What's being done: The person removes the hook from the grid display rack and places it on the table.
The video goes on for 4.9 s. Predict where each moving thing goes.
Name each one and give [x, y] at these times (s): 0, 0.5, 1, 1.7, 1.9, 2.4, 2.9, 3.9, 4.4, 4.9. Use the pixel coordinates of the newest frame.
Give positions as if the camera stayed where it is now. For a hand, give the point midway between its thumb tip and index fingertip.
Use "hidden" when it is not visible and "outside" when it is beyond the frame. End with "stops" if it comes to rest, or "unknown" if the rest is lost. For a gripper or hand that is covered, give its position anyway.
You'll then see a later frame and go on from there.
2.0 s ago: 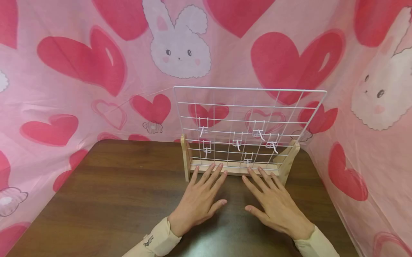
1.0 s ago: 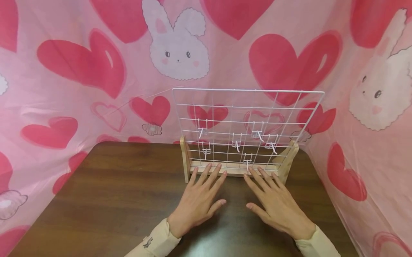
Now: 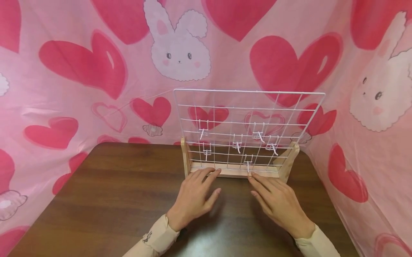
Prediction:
left hand: [220, 181] [211, 170] [196, 158] [185, 150] [184, 149] [178, 144] [178, 142] [182, 141] stops
right hand: [251, 186] [256, 180] [264, 172] [275, 161] [277, 158] [278, 154] [275, 154] [274, 151] [277, 153] [281, 146]

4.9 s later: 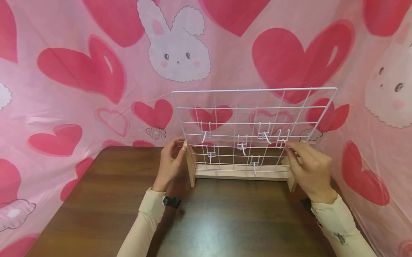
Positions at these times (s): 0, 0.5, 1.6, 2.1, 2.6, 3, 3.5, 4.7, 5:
white metal hook: [283, 141] [287, 144] [283, 166] [282, 176] [283, 183] [282, 188] [281, 192] [275, 190] [274, 190]
right hand: [289, 147] [294, 152] [288, 171] [287, 180] [288, 186] [287, 189] [284, 189] [278, 200] [277, 200]

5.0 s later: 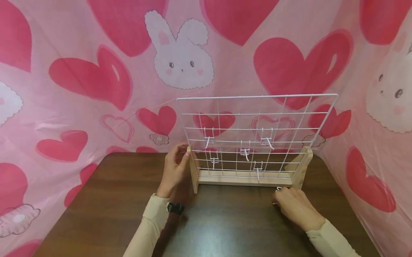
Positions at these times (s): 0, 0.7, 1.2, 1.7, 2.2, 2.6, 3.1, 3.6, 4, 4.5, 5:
right hand: [281, 206] [282, 206] [277, 207] [271, 199] [264, 186] [268, 176] [273, 162] [272, 151] [270, 146] stops

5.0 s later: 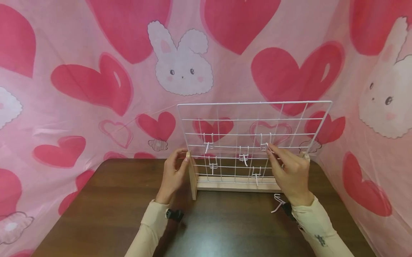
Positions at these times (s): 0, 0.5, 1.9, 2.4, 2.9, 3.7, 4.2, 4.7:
white metal hook: [266, 144] [265, 142] [267, 147] [265, 154] [263, 165] [260, 182] [258, 188] [258, 191]
right hand: [269, 149] [268, 148] [270, 156] [267, 163] [265, 173] [260, 190] [259, 195] [260, 197]

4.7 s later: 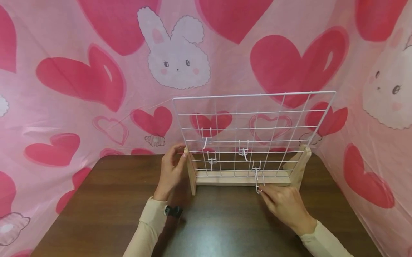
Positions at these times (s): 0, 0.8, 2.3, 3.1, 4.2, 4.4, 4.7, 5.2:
white metal hook: [259, 186] [261, 189] [261, 194] [261, 194] hidden hidden hidden [266, 195]
right hand: [261, 192] [265, 199] [261, 206] [259, 207] [230, 190] [226, 185] [221, 179] [215, 166]

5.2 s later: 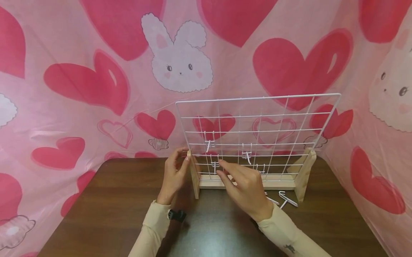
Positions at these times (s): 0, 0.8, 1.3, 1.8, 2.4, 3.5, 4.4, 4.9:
white metal hook: [209, 141] [209, 141] [210, 141] [209, 141] [211, 138] [214, 153] [227, 169] [231, 176]
right hand: [218, 169] [209, 154] [206, 149] [206, 149] [209, 147] [210, 164] [224, 180] [229, 185]

